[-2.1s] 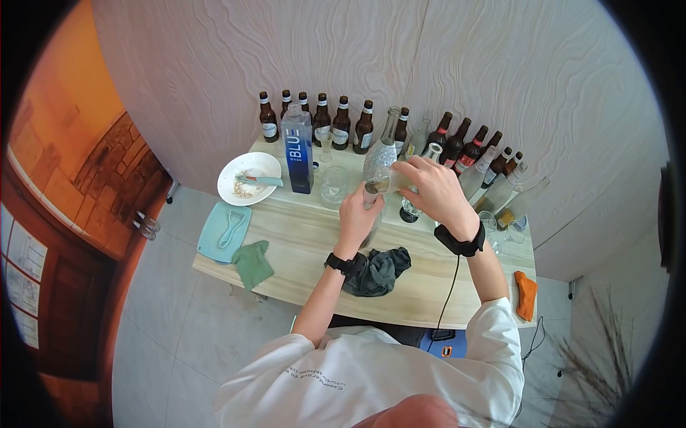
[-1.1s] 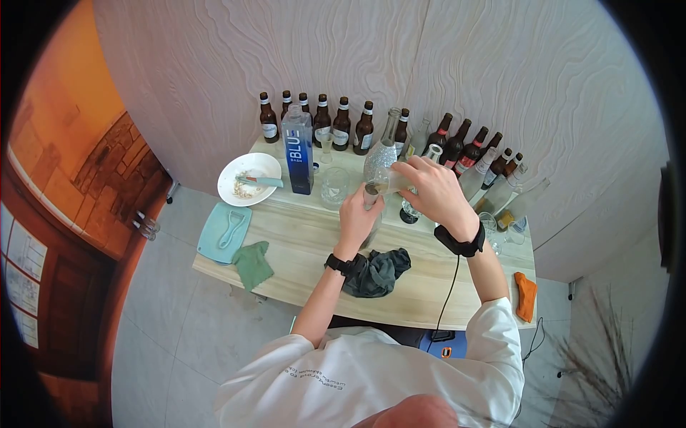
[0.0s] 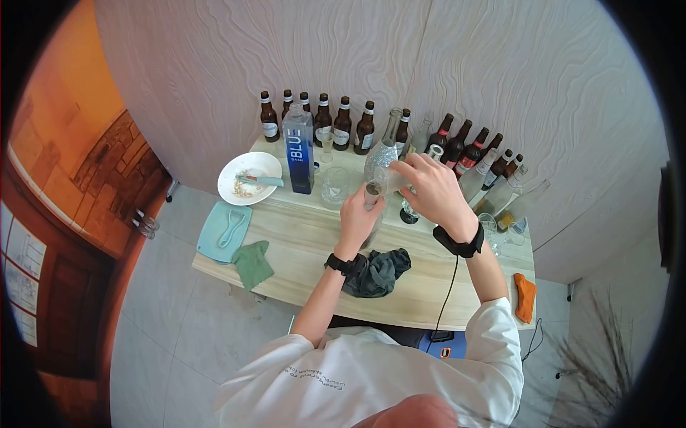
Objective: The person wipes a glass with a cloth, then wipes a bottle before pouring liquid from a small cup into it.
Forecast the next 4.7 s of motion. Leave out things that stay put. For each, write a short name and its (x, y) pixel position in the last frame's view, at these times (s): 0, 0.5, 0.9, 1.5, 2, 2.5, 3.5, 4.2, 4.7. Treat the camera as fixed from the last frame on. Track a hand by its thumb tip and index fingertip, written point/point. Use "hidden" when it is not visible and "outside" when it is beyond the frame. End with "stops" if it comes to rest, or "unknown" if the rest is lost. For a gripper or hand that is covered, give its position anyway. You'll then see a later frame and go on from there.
small clear stemmed glass: (392, 179) (391, 178) (390, 177) (388, 177) (387, 176) (387, 175) (392, 183) (454, 260) (457, 262)
cloudy glass bottle: (372, 216) (371, 216) (372, 216) (372, 216) (372, 216) (371, 216) (369, 217) (357, 218) (286, 201)
left hand: (384, 198)/(377, 188) (382, 198)/(375, 191) (384, 199)/(373, 190) (383, 197)/(373, 188) (383, 197)/(373, 191) (383, 197)/(374, 190) (380, 198)/(372, 188) (363, 183)/(360, 190) (285, 163)/(283, 169)
right hand: (407, 187)/(396, 166) (407, 185)/(396, 165) (407, 183)/(392, 165) (407, 181)/(389, 163) (408, 178)/(387, 163) (408, 177)/(387, 163) (401, 192)/(395, 168) (445, 259)/(456, 245) (447, 260)/(461, 250)

